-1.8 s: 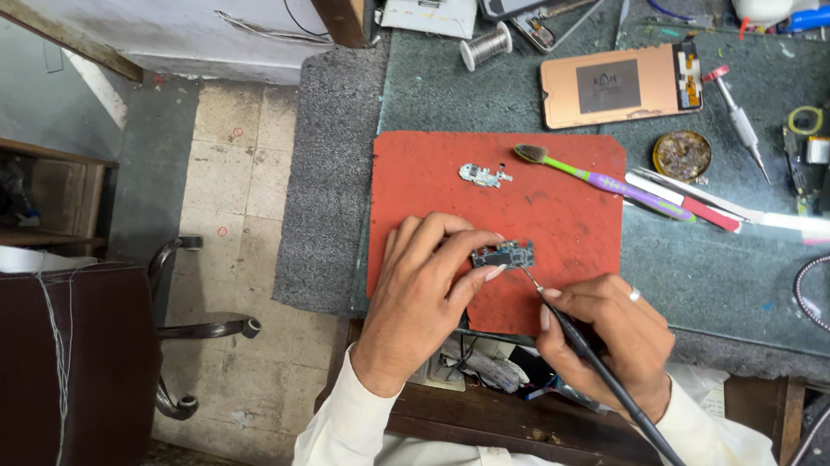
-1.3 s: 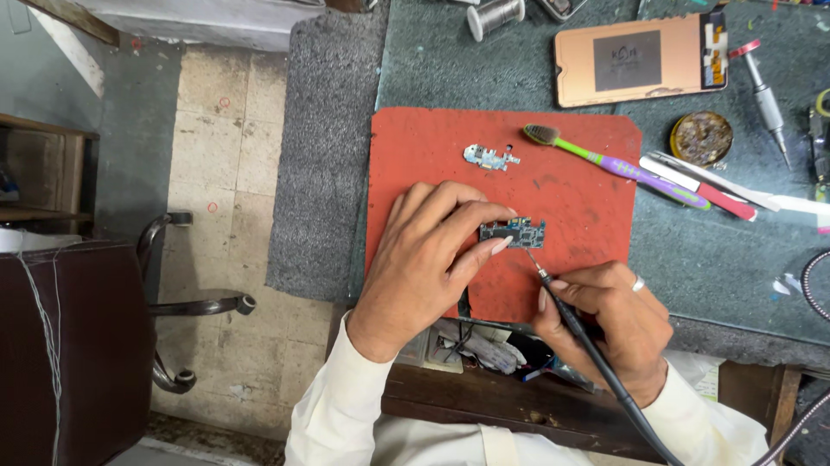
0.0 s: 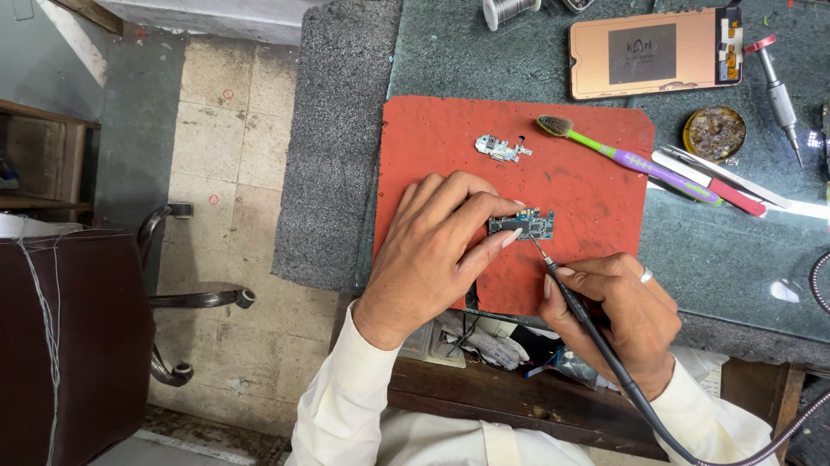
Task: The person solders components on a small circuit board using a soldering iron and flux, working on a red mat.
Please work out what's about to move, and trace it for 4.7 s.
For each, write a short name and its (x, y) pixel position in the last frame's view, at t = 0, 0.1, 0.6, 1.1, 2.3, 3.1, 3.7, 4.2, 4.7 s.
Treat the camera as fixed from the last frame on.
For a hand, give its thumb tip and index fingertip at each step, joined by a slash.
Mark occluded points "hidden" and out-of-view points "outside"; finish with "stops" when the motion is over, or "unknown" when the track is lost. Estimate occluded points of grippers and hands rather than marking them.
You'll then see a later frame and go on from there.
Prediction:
black soldering iron: (597, 337) (597, 336) (597, 336) (597, 334) (600, 340) (597, 337) (598, 336) (697, 310) (776, 238)
right hand: (545, 278)/(570, 278) (546, 276)/(570, 278) (546, 278)/(570, 275) (546, 277)/(569, 274) (546, 278)/(569, 276) (546, 278)/(570, 277) (546, 276)/(569, 278) (651, 244)/(686, 246) (719, 172)/(750, 171)

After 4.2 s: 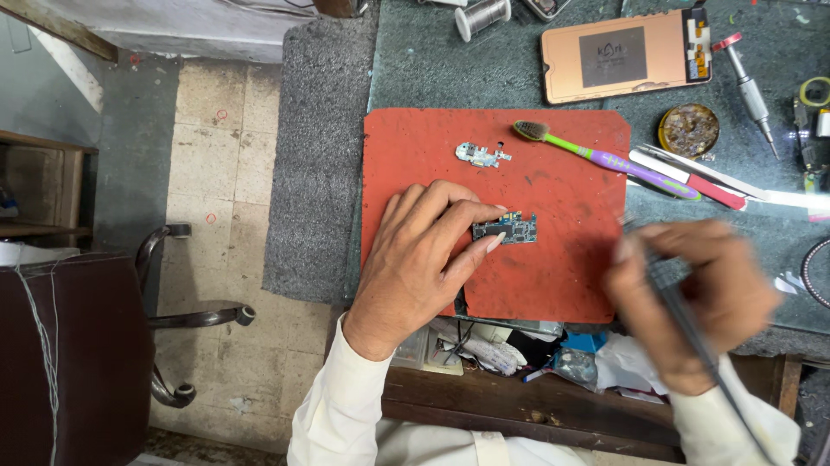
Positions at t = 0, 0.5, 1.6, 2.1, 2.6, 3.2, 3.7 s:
black soldering iron: (680, 311) (749, 237) (726, 161) (650, 224) (644, 240) (638, 239) (645, 242)
round yellow flux tin: (689, 131) (689, 131) (697, 137) (594, 206) stops
right hand: (631, 247)/(664, 248) (690, 174)/(720, 172) (676, 130)/(746, 92) (576, 205)/(653, 153) (581, 239)/(642, 178) (574, 237)/(637, 178) (575, 230)/(645, 172)

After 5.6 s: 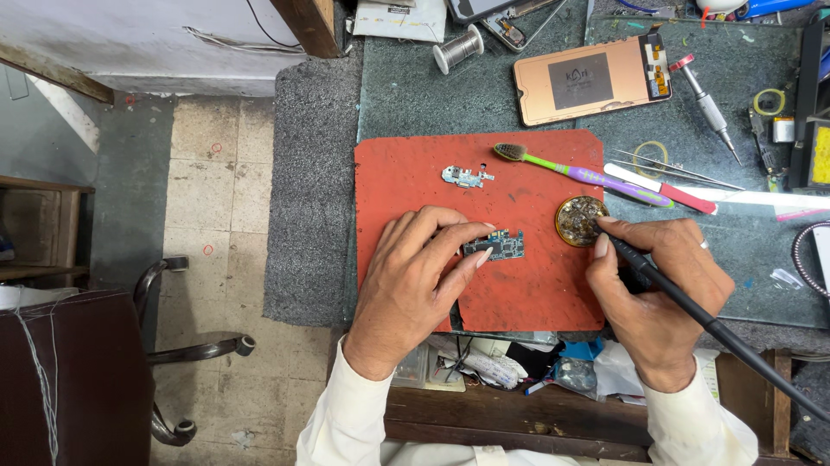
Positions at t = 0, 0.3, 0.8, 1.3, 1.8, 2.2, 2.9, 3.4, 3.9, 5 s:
black soldering iron: (667, 285) (666, 286) (664, 285) (662, 289) (659, 292) (656, 291) (655, 290) (656, 291) (688, 276) (713, 258)
right hand: (604, 238)/(612, 231) (603, 239)/(610, 230) (603, 236)/(612, 236) (599, 240)/(609, 232) (597, 241)/(606, 230) (596, 242)/(604, 233) (596, 241)/(603, 231) (596, 241)/(603, 236) (639, 237)/(646, 241) (700, 235)/(665, 259)

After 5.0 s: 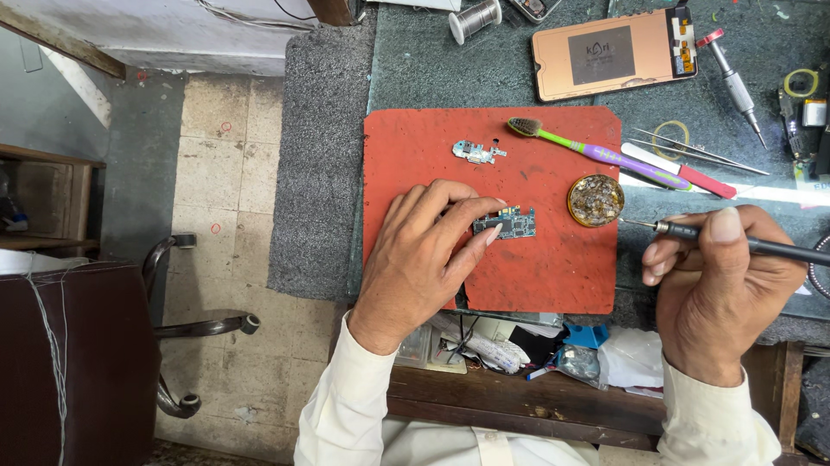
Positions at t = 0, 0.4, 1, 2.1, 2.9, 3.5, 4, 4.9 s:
black soldering iron: (739, 242) (693, 249) (617, 306) (599, 309) stops
right hand: (727, 217)/(686, 242) (651, 221)/(638, 247) (567, 267)/(577, 256) (544, 267)/(559, 255) stops

